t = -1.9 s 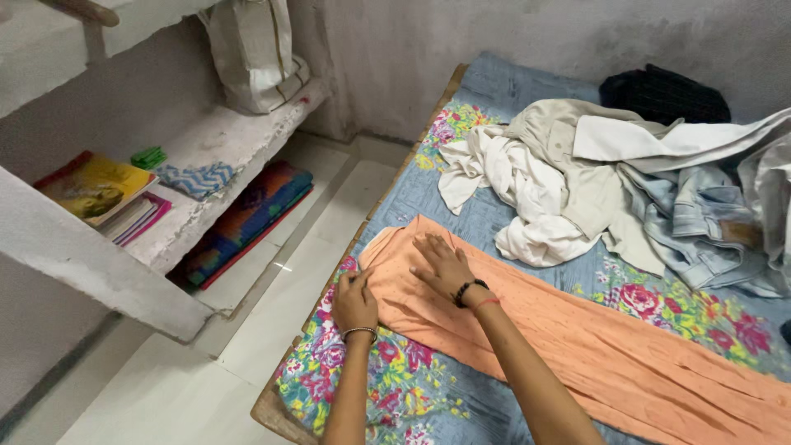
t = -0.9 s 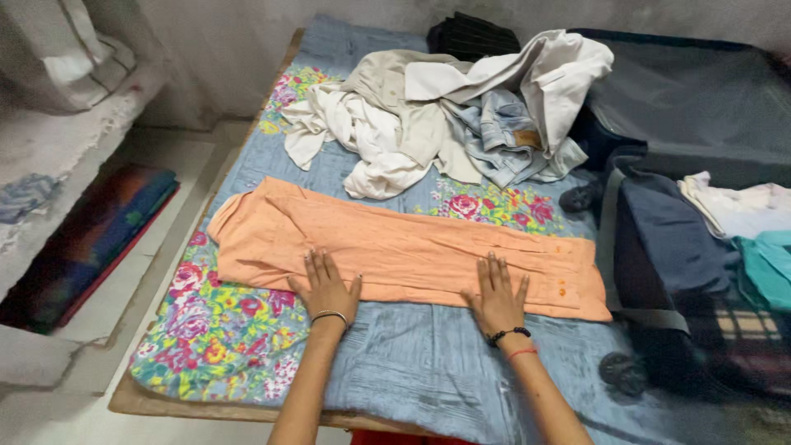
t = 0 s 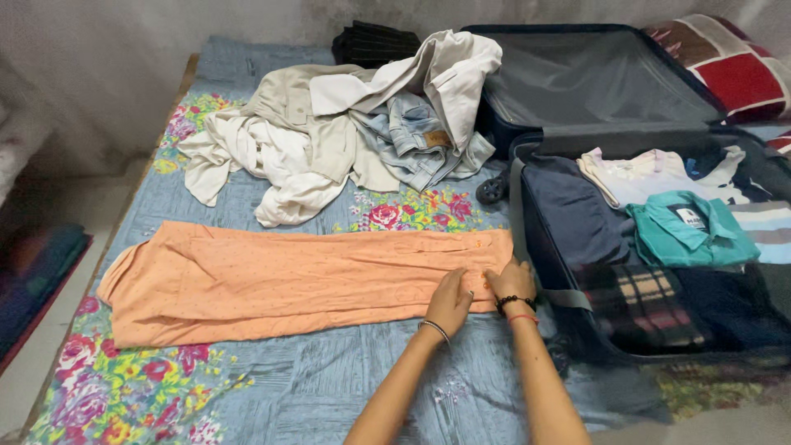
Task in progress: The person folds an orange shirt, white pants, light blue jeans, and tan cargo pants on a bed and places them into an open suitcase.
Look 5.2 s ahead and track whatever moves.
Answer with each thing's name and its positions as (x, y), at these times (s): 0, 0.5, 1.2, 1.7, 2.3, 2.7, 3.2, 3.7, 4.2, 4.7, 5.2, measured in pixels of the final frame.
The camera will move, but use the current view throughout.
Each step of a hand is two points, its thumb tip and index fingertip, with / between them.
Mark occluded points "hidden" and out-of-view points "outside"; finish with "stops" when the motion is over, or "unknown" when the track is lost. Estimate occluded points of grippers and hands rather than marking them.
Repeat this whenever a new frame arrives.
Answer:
orange shirt: (315, 282) (316, 280) (306, 283) (306, 282) (284, 278) (265, 269) (315, 273) (373, 270) (351, 276) (348, 278) (338, 277)
left hand: (469, 293)/(463, 268) (474, 262)/(465, 249) (434, 243)/(459, 252) (409, 246)/(443, 246) (367, 237)/(391, 240) (298, 241)/(321, 240) (325, 242)/(352, 243) (394, 241)/(414, 244) (302, 243)/(323, 246) (273, 252)/(289, 252) (265, 279)/(249, 270)
right hand: (485, 273)/(515, 261) (484, 274)/(510, 259) (441, 269)/(443, 256) (441, 274)/(442, 253) (439, 264)/(438, 248) (414, 269)/(420, 261) (441, 259)/(432, 256) (503, 263)/(506, 255) (432, 268)/(433, 250) (395, 301)/(393, 277) (419, 319)/(415, 287)

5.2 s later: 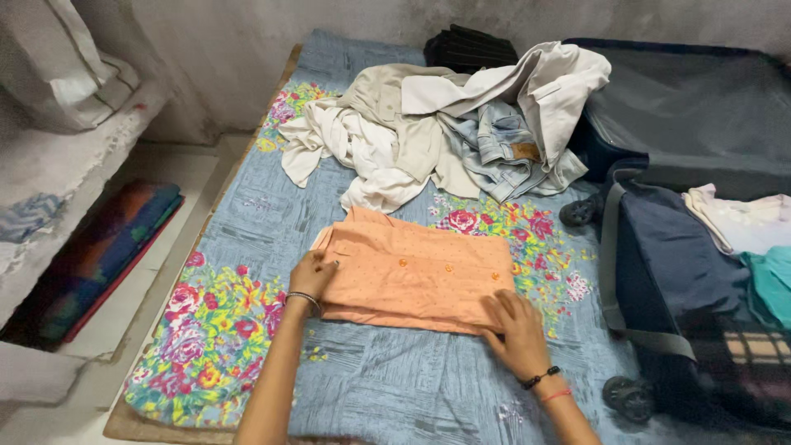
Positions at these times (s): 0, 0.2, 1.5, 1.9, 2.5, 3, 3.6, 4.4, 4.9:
orange shirt: (414, 274) (417, 275) (419, 274) (421, 273) (416, 272) (416, 272) (416, 272) (414, 272) (493, 282)
left hand: (336, 263)/(322, 252) (337, 275)/(320, 264) (333, 254)/(330, 259) (333, 255)/(326, 253) (382, 253)/(375, 227) (371, 252)/(369, 228) (422, 283)/(419, 255) (436, 267)/(428, 247) (489, 261)/(502, 263)
right hand: (486, 331)/(488, 299) (501, 328)/(503, 311) (354, 265)/(356, 258) (356, 263)/(355, 251) (476, 258)/(481, 243) (477, 263)/(491, 249) (439, 290)/(459, 258) (504, 276)/(499, 278) (574, 263)/(571, 245)

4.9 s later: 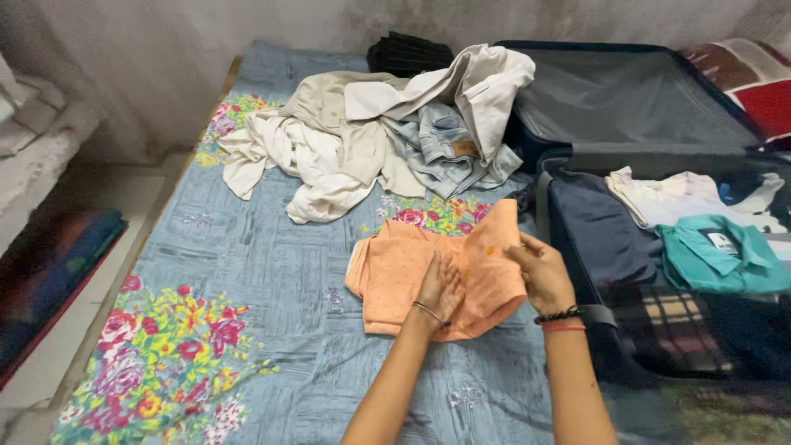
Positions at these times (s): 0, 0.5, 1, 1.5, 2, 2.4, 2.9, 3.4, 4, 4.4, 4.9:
orange shirt: (439, 274) (413, 268) (404, 278) (409, 278) (409, 278) (411, 279) (410, 247) (424, 270) (416, 289) stops
left hand: (436, 254)/(451, 256) (396, 260)/(417, 268) (373, 285)/(370, 270) (410, 272)/(399, 249) (400, 277)/(390, 252) (389, 279)/(372, 250) (394, 278)/(383, 255) (375, 294)/(367, 290) (389, 318)/(381, 277) (367, 304)/(352, 288) (372, 289)/(379, 293)
right hand: (508, 248)/(506, 231) (408, 253)/(417, 228) (398, 271)/(396, 255) (416, 278)/(423, 255) (423, 277)/(430, 255) (449, 272)/(444, 279) (422, 243)/(426, 229) (420, 300)/(407, 279) (438, 306)/(449, 273) (464, 301)/(482, 284) (465, 303)/(456, 295)

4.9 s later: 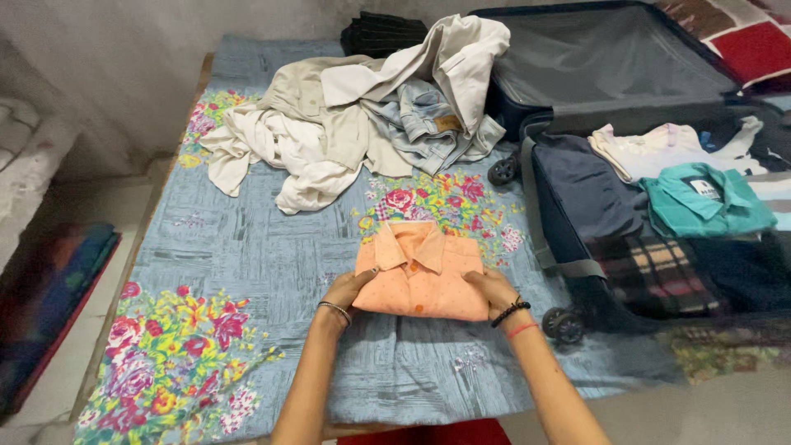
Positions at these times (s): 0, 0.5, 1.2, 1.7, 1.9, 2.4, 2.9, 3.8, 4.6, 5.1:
orange shirt: (418, 274) (503, 244) (749, 134) (737, 134) (753, 134) (718, 141) stops
white pants: (442, 62) (442, 62) (442, 62) (442, 62) (442, 62) (442, 62) (442, 62) (439, 56) (385, 138) (354, 278)
left hand: (373, 272)/(380, 276) (454, 244)/(461, 229) (711, 146)/(698, 145) (716, 142)/(692, 133) (742, 134)/(718, 97) (722, 150)/(711, 127) (601, 111)/(606, 75) (406, 89)/(404, 79) (287, 94)/(289, 96) (208, 300)/(216, 286)
right hand: (465, 276)/(457, 270) (571, 247)/(560, 232) outside outside (774, 114)/(788, 97) (739, 128)/(758, 113) (593, 116)/(604, 78) (456, 92)/(475, 37) (472, 145)/(477, 105) (493, 243)/(474, 247)

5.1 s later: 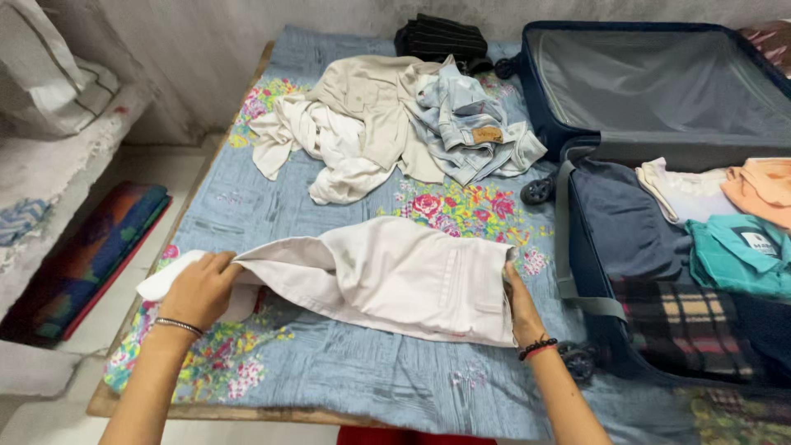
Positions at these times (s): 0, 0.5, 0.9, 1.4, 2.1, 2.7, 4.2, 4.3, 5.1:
white pants: (365, 278) (407, 287) (400, 284) (413, 277) (388, 271) (375, 272) (332, 288) stops
left hand: (227, 278)/(236, 267) (255, 292)/(259, 280) (264, 338)/(259, 313) (202, 321)/(224, 319) (171, 287)/(153, 290) (141, 301)/(126, 304) (360, 324)/(378, 299) (365, 325)/(381, 303) (386, 352)/(386, 322)
right hand: (506, 266)/(488, 266) (566, 283)/(572, 260) (405, 321)/(408, 273) (376, 304)/(358, 288) (380, 308)/(355, 290) (321, 323)/(314, 306) (429, 334)/(422, 307) (462, 332)/(450, 308) (510, 356)/(496, 323)

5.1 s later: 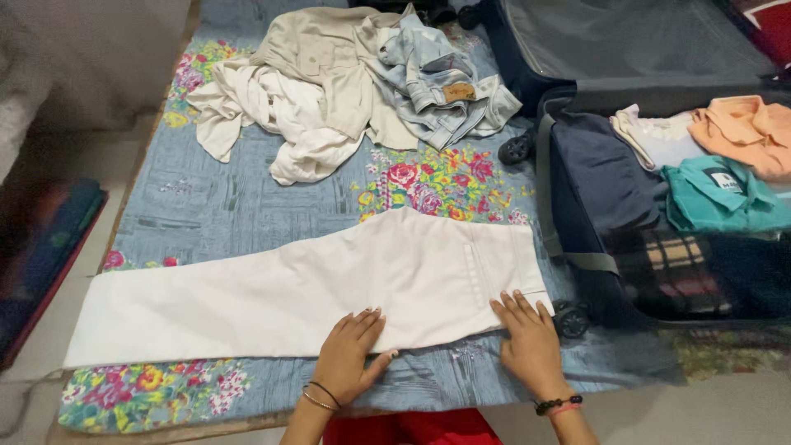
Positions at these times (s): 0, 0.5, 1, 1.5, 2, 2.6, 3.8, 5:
white pants: (328, 297) (321, 296) (327, 295) (332, 294) (326, 288) (326, 288) (324, 286) (348, 276)
left hand: (386, 347)/(382, 316) (386, 207)/(369, 215) (403, 206)/(394, 214) (424, 196)/(407, 200) (425, 237)/(422, 213) (456, 312)/(456, 273) (459, 345)/(461, 296) (180, 321)/(135, 316)
right hand: (512, 334)/(495, 302) (518, 220)/(528, 221) (523, 230)/(532, 239) (530, 231)/(539, 240) (476, 247)/(481, 220) (501, 260)/(519, 233) (519, 270)/(542, 234) (215, 355)/(196, 326)

